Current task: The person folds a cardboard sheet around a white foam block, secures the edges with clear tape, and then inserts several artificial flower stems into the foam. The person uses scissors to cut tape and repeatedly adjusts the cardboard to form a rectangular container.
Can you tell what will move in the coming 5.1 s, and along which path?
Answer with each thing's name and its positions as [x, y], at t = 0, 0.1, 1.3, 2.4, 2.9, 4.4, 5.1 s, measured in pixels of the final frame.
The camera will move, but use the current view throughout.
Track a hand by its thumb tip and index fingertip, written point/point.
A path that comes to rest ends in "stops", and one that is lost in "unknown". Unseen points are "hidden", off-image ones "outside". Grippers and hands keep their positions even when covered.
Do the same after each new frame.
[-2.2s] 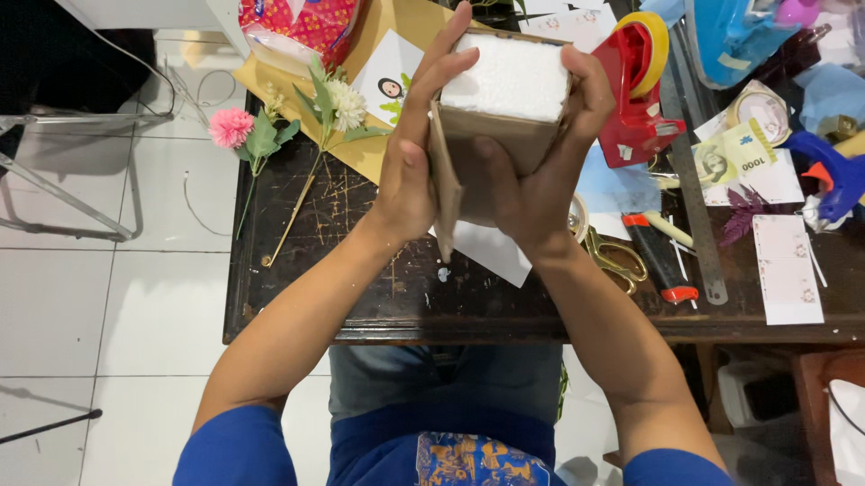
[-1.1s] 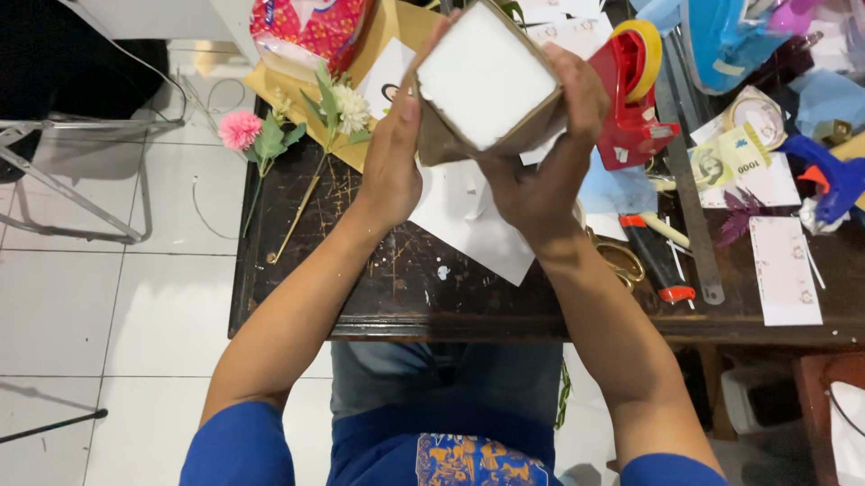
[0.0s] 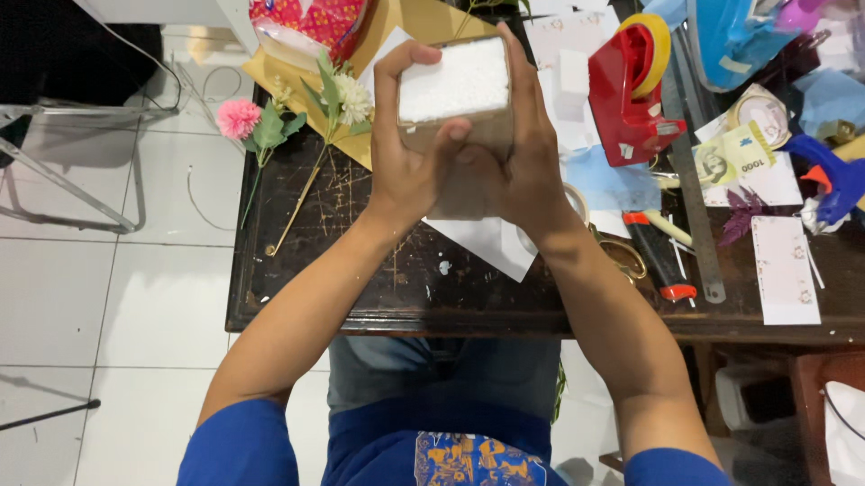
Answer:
cardboard-wrapped white foam block: [457, 115] [444, 113] [484, 106] [508, 112] [502, 100] [632, 202] [756, 199]
strip of clear tape: hidden hidden hidden hidden hidden [707, 68] [695, 105]
left hand: [456, 130]/[434, 69] [446, 122]/[422, 69] [415, 102]/[362, 11] [470, 150]/[460, 90] [457, 128]/[438, 78] [557, 237]/[588, 177] [666, 218]/[685, 202]
right hand: [463, 143]/[514, 42] [464, 134]/[500, 42] [558, 83]/[560, 65] [569, 80]/[572, 65] [577, 73]/[575, 64] [744, 80]/[760, 95] [739, 253]/[776, 242]

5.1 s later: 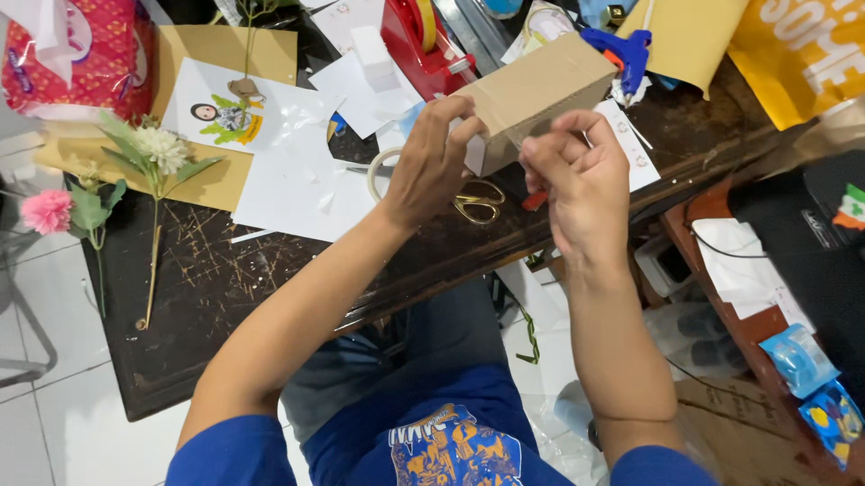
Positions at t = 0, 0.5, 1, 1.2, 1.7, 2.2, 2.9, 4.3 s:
cardboard-wrapped white foam block: [534, 100] [547, 107] [538, 102] [540, 101] [559, 124] [584, 140] [574, 183] [565, 186]
strip of clear tape: [453, 39] [457, 63] [451, 69] [456, 73] [462, 94] [468, 116] hidden [467, 131]
left hand: [481, 145]/[483, 125] [497, 151]/[495, 117] [494, 153]/[492, 125] [488, 154]/[491, 128] [503, 169]/[524, 146] [467, 128]/[465, 113] [499, 153]/[496, 154] [519, 225]/[482, 185]
right hand: [531, 150]/[557, 129] [509, 165]/[543, 169] [508, 145]/[529, 184] [505, 154]/[531, 182] [526, 156]/[577, 150] [556, 188]/[586, 164] [549, 242]/[574, 202] [533, 261]/[548, 205]

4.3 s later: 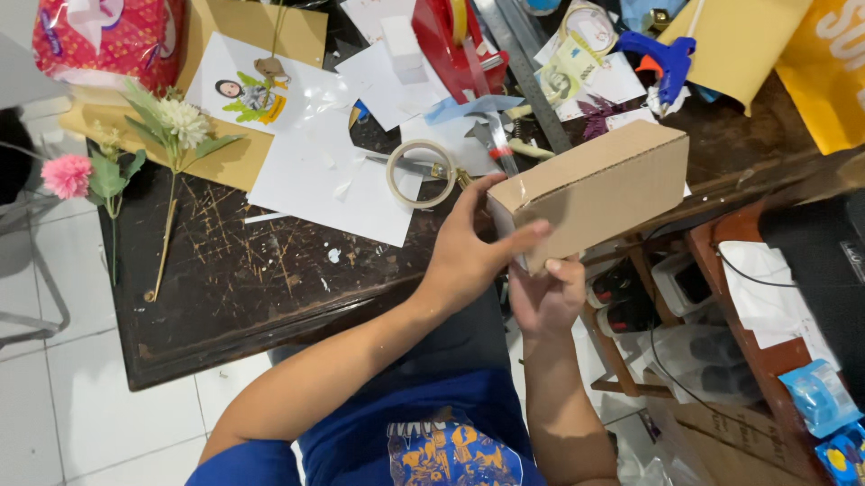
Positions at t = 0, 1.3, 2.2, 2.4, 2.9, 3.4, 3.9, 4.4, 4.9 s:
cardboard-wrapped white foam block: [592, 193] [554, 244] [590, 226] [589, 217] [597, 228] [592, 234] [480, 264] [370, 276] [310, 290]
strip of clear tape: [495, 128] [519, 249] hidden hidden hidden hidden hidden hidden hidden
left hand: [542, 230]/[505, 185] [530, 303]/[481, 189] [569, 258]/[506, 184] [575, 254]/[511, 178] [588, 253]/[519, 180] [577, 267]/[524, 202] [410, 336]/[440, 221] [348, 330]/[319, 212] [258, 336]/[241, 205]
right hand: [550, 268]/[571, 211] [552, 293]/[545, 209] [495, 89]/[496, 124] [496, 76]/[496, 97] [493, 76]/[510, 109] [522, 73]/[525, 78] [481, 67]/[484, 77] [347, 89]/[352, 102] [312, 136]/[318, 140]

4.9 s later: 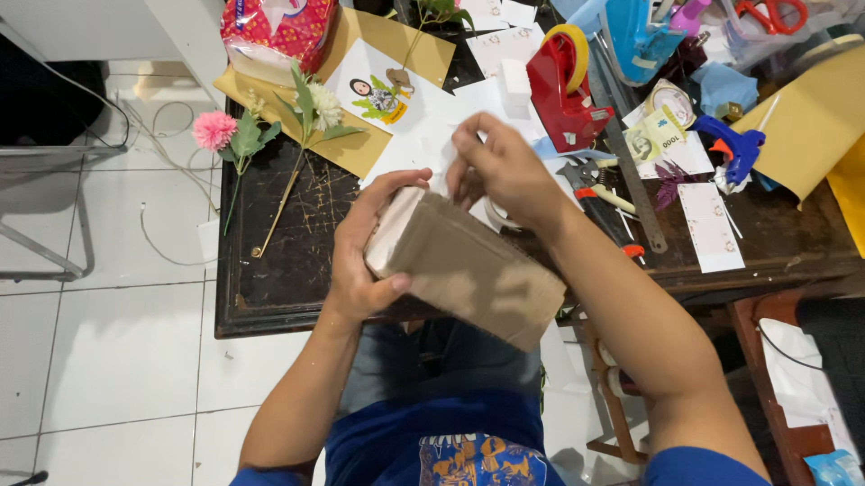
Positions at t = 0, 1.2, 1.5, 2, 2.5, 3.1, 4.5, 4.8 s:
cardboard-wrapped white foam block: [464, 267] [421, 210] [414, 207] [427, 223] [425, 219] [423, 238] [540, 244] [560, 246]
left hand: [416, 297]/[414, 183] [419, 222]/[380, 183] [423, 235]/[366, 208] [421, 263]/[384, 216] [428, 291]/[388, 202] [396, 294]/[391, 218] [501, 190]/[494, 180] [514, 218]/[498, 189]
right hand: [455, 142]/[454, 146] [538, 150]/[531, 147] [550, 147]/[533, 154] [504, 155]/[494, 163] [493, 174]/[481, 183] [480, 188]/[463, 157] [602, 98]/[595, 112] [608, 89]/[609, 95]

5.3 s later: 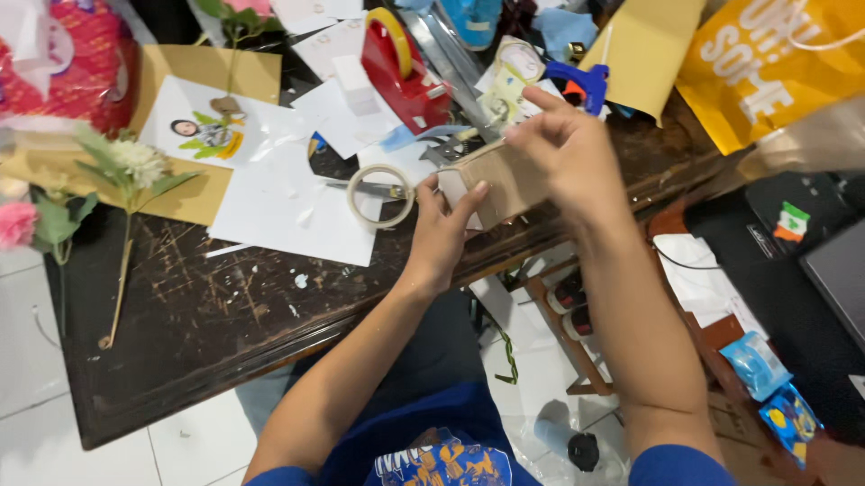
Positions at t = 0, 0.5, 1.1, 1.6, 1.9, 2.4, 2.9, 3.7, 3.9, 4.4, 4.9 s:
cardboard-wrapped white foam block: [497, 182] [516, 160] [515, 177] [545, 212] [541, 208] [540, 211] [500, 225] [371, 305] [352, 307] [337, 307] [350, 305]
left hand: [481, 190]/[443, 180] [494, 187]/[455, 178] [490, 195]/[456, 184] [534, 216]/[494, 207] [537, 213]/[497, 201] [535, 216]/[495, 202] [475, 273]/[445, 204] [342, 381]/[339, 310] [333, 344]/[317, 291] [328, 366]/[287, 274] [325, 356]/[296, 300]
right hand: [504, 143]/[504, 150] [497, 183]/[498, 186] [506, 209]/[530, 211] [447, 99]/[461, 135] [423, 106]/[445, 134] [439, 108]/[443, 125] [492, 65]/[498, 80] [338, 229]/[334, 240] [324, 216]/[331, 223] [309, 257]/[317, 263] [310, 276]/[327, 278]

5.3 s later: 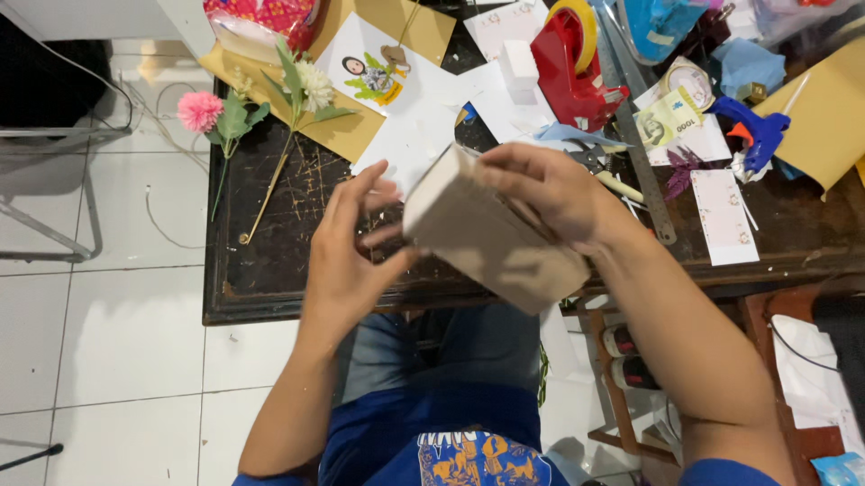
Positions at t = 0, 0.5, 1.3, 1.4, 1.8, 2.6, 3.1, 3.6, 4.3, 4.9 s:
cardboard-wrapped white foam block: [489, 232] [427, 129] [367, 90] [366, 89] [466, 103] [412, 120] [424, 99] [424, 82] [380, 65] [415, 73]
left hand: [429, 255]/[390, 176] [462, 150]/[377, 77] [449, 132]/[428, 46] [447, 138]/[433, 53] [472, 163]/[447, 45] [391, 71]/[392, 68] [431, 100]/[413, 79] [421, 98]/[410, 86] [371, 104]/[339, 29] [430, 123]/[386, 37]
right hand: [486, 189]/[476, 182] [473, 139]/[483, 112] [465, 146]/[462, 85] [465, 157]/[463, 83] [493, 129]/[502, 48] [416, 85]/[452, 3] [438, 98]/[429, 74] [448, 89]/[430, 69] [443, 120]/[440, 55] [467, 124]/[404, 136]

